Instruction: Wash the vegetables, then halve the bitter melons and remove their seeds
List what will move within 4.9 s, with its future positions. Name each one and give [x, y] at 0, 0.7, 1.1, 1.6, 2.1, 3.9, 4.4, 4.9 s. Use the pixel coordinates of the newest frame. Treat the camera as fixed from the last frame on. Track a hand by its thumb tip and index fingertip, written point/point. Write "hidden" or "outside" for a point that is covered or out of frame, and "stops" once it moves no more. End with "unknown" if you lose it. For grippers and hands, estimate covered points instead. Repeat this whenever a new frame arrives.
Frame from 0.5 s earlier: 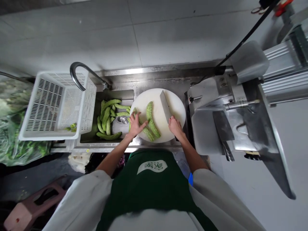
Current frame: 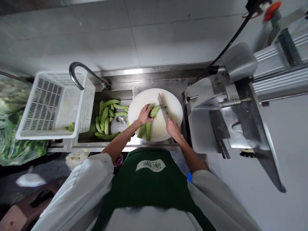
steel cleaver: [163, 109] [160, 110] [160, 104] [178, 110] [179, 112] [179, 112] [179, 111] [157, 120]
long bitter melon: [150, 120] [148, 122] [141, 122] [140, 119] [140, 119] [158, 122] [161, 115] [161, 115]
long bitter melon: [143, 123] [142, 124] [134, 123] [135, 113] [135, 113] [135, 113] [134, 116] [145, 121]
left hand: [154, 117]/[154, 109] [154, 120]/[155, 113] [148, 119]/[148, 112] [167, 113]/[167, 107] [159, 130]/[160, 127] [157, 125]/[164, 122] [141, 113]/[141, 105] [143, 126]/[151, 124]
right hand: [168, 121]/[168, 121] [168, 122]/[169, 122] [168, 117]/[169, 118] [182, 123]/[183, 124] [183, 124]/[183, 125] [181, 126]/[182, 125] [182, 125]/[183, 126] [166, 133]/[168, 132]

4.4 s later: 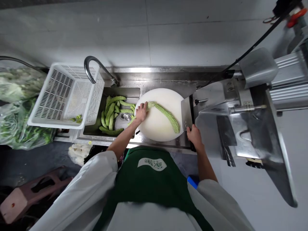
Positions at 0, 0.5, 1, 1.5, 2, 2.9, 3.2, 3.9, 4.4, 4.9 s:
steel cleaver: [186, 114] [163, 120] [158, 121] [155, 121] [149, 113] [144, 109] [140, 108] [153, 119] [177, 112] [176, 118]
long bitter melon: [140, 114] [150, 120] [150, 121] [151, 121] [150, 119] [147, 118] [147, 119] [153, 115] stops
left hand: [148, 111]/[149, 103] [148, 125]/[156, 123] [151, 122]/[152, 122] [152, 123]/[153, 123] [151, 122]/[152, 122] [142, 113]/[144, 112] [142, 113]/[144, 112] [142, 113]/[142, 113] [154, 115]/[156, 114] [164, 112]/[168, 112]
right hand: [188, 128]/[189, 128] [171, 133]/[173, 133] [166, 134]/[168, 135] [164, 134]/[167, 135] [157, 126]/[160, 127] [150, 120]/[152, 121] [147, 116]/[150, 118] [160, 131]/[162, 132] [185, 128]/[187, 129] [184, 131]/[186, 133]

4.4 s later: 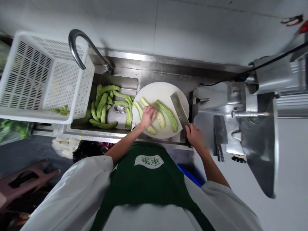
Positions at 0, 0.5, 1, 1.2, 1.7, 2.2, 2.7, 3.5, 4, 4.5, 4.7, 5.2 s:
steel cleaver: [180, 110] [181, 115] [180, 112] [181, 111] [177, 107] [173, 100] [175, 106] [180, 116] [178, 117] [178, 115] [180, 116] [179, 91]
long bitter melon: [168, 114] [170, 115] [172, 114] [173, 115] [172, 116] [172, 115] [171, 117] [172, 118] [171, 117] [170, 118] [166, 121] [165, 121]
bitter melon half: hidden hidden hidden hidden hidden hidden hidden hidden hidden hidden [178, 111] [172, 109]
left hand: [156, 111]/[158, 110] [165, 109]/[169, 108] [170, 113]/[171, 109] [170, 113]/[171, 110] [170, 112]/[171, 111] [170, 112]/[170, 111] [169, 112]/[170, 111] [169, 113]/[169, 112] [168, 114]/[169, 112] [167, 115]/[169, 113] [162, 117]/[164, 115] [168, 132]/[169, 130]
right hand: [187, 127]/[188, 128] [185, 130]/[186, 131] [184, 128]/[185, 129] [185, 127]/[186, 129] [183, 123]/[184, 124] [176, 116]/[176, 117] [181, 121]/[181, 122] [183, 133]/[184, 134] [178, 133]/[179, 134] [178, 129]/[178, 129] [181, 128]/[181, 129] [182, 105]/[183, 101]

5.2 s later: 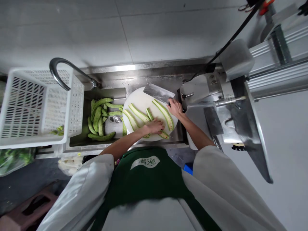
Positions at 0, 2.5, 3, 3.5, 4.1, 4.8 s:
steel cleaver: [158, 93] [126, 129] stops
long bitter melon: [155, 124] [38, 215] [34, 218] [53, 209] [47, 210] [34, 209]
left hand: [161, 133]/[162, 131] [9, 229]/outside [16, 222]/[23, 215] [34, 210]/[35, 211] [45, 201]/[49, 204] [36, 203]/[41, 203]
right hand: [168, 105]/[169, 101] [59, 206]/[67, 199] unknown

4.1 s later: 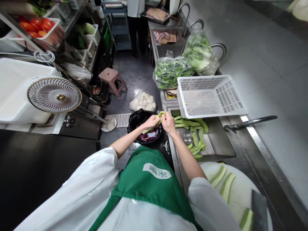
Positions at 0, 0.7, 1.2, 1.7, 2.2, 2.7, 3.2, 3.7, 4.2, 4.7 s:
long bitter melon: [155, 121] [154, 112] [161, 113] [163, 113] [160, 112] [162, 112] [159, 113] [159, 113] [160, 112] [162, 114]
left hand: [161, 119]/[159, 122] [159, 113]/[157, 115] [160, 115]/[158, 117] [159, 116]/[159, 117] [157, 116]/[156, 117] [157, 115]/[156, 116] [158, 116]/[158, 118] [152, 115]/[154, 117] stops
right hand: [162, 115]/[161, 115] [159, 110]/[158, 110] [164, 111]/[164, 110] [167, 111]/[166, 110] [160, 111]/[161, 111] [161, 110]/[162, 111] [159, 113]/[159, 113] [161, 110]/[161, 111] [160, 111]/[161, 112] [164, 112]/[165, 113]

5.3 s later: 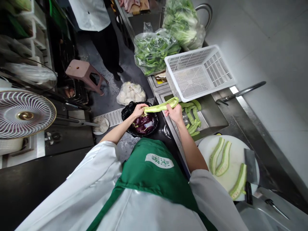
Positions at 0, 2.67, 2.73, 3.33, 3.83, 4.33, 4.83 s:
long bitter melon: [162, 107] [132, 123] [131, 122] [143, 105] [160, 105] [248, 173] [242, 174]
left hand: [145, 110]/[149, 109] [130, 130]/[131, 131] [130, 129]/[131, 130] [141, 113]/[142, 112] [146, 111]/[149, 110] [153, 115]/[152, 115] [173, 128]/[171, 129]

